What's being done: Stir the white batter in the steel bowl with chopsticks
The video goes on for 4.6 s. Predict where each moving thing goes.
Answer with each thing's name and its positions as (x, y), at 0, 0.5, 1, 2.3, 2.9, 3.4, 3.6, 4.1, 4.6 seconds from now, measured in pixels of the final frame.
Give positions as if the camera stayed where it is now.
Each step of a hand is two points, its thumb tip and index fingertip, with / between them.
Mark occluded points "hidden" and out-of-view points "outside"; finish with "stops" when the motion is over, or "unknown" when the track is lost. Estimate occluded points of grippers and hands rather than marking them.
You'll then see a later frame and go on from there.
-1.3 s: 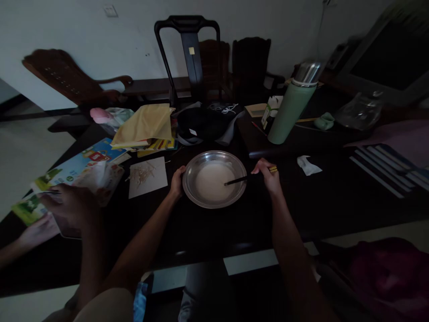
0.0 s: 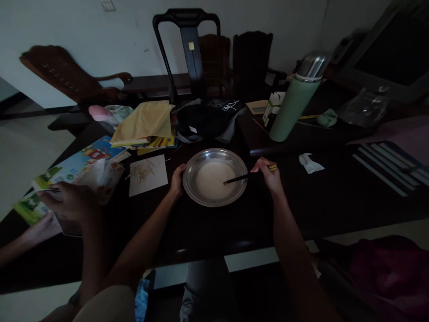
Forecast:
black chopsticks with gold ends: (250, 174) (244, 179) (238, 177) (235, 178) (243, 171) (250, 172) (237, 176) (236, 174) (240, 171)
right hand: (253, 160)/(250, 173) (250, 162)/(247, 175) (245, 165)/(243, 175) (242, 166)/(241, 175) (246, 163)/(245, 172) (253, 159)/(250, 172) (244, 164)/(243, 175) (241, 166)/(241, 174) (245, 164)/(244, 172)

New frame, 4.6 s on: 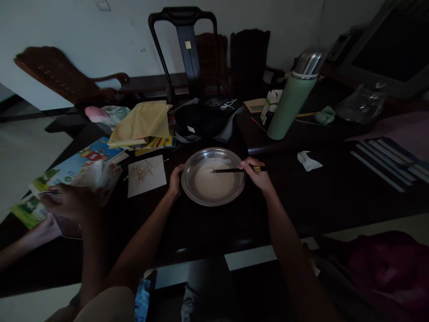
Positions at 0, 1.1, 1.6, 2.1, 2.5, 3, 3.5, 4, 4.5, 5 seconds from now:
black chopsticks with gold ends: (239, 170) (242, 177) (236, 178) (235, 173) (233, 176) (240, 170) (248, 169) (250, 174) (246, 176) (236, 178)
right hand: (243, 163)/(242, 172) (248, 162)/(245, 174) (244, 164)/(242, 175) (240, 167)/(240, 174) (239, 168)/(239, 175) (243, 164)/(242, 172) (249, 160)/(248, 170) (253, 158)/(251, 172) (251, 160)/(249, 173) (242, 165)/(241, 175)

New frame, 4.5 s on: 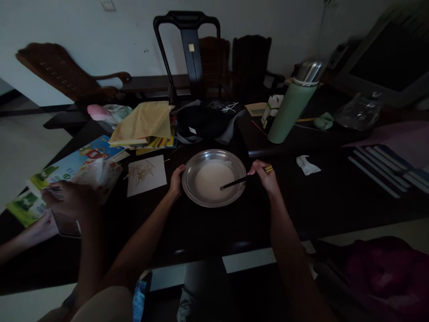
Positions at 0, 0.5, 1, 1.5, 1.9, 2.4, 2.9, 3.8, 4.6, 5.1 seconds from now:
black chopsticks with gold ends: (246, 178) (236, 179) (234, 175) (240, 171) (238, 173) (248, 171) (251, 176) (249, 178) (247, 176) (243, 180)
right hand: (252, 162)/(249, 175) (243, 167)/(242, 177) (241, 167)/(240, 175) (245, 164)/(243, 173) (243, 165)/(241, 174) (252, 161)/(248, 172) (253, 161)/(250, 174) (252, 163)/(249, 175) (251, 161)/(248, 174) (247, 166)/(245, 178)

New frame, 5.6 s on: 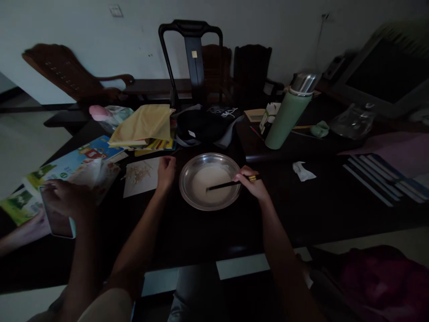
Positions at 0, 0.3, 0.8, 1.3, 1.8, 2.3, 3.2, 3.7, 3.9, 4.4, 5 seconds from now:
black chopsticks with gold ends: (232, 183) (245, 183) (238, 184) (232, 182) (236, 177) (245, 177) (250, 180) (244, 183) (236, 177) (243, 177) (239, 183)
left hand: (176, 158)/(175, 160) (182, 164)/(182, 172) stops
right hand: (237, 173)/(237, 182) (250, 167)/(247, 180) (243, 172)/(242, 183) (237, 175)/(238, 182) (239, 172)/(239, 179) (248, 167)/(246, 177) (257, 164)/(253, 178) (250, 167)/(247, 180) (239, 172)/(238, 179) (247, 167)/(245, 177) (244, 170)/(243, 181)

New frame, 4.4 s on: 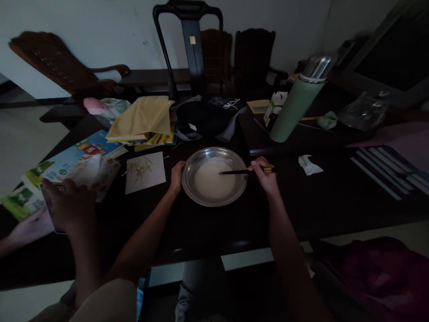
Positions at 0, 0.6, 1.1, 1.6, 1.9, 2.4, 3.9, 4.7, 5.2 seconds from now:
black chopsticks with gold ends: (247, 172) (243, 179) (237, 179) (237, 175) (245, 178) (238, 177) (248, 171) (241, 171) (245, 170)
right hand: (251, 162)/(249, 172) (249, 165)/(247, 176) (243, 169)/(242, 178) (242, 169)/(242, 176) (251, 163)/(250, 175) (243, 167)/(243, 176) (252, 161)/(250, 172) (245, 164)/(244, 172) (248, 162)/(246, 171)

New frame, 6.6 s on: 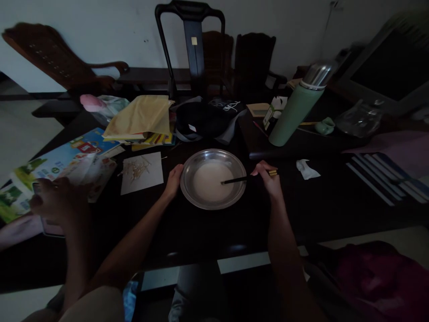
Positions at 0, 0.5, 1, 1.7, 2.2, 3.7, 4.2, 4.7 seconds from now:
black chopsticks with gold ends: (249, 178) (244, 183) (237, 182) (250, 176) (250, 178) (235, 179) (238, 175) (246, 174)
right hand: (255, 164)/(251, 176) (250, 167)/(248, 180) (243, 172)/(242, 181) (256, 163)/(252, 175) (258, 163)/(253, 176) (241, 172)/(240, 179) (242, 170)/(242, 177) (250, 166)/(248, 175)

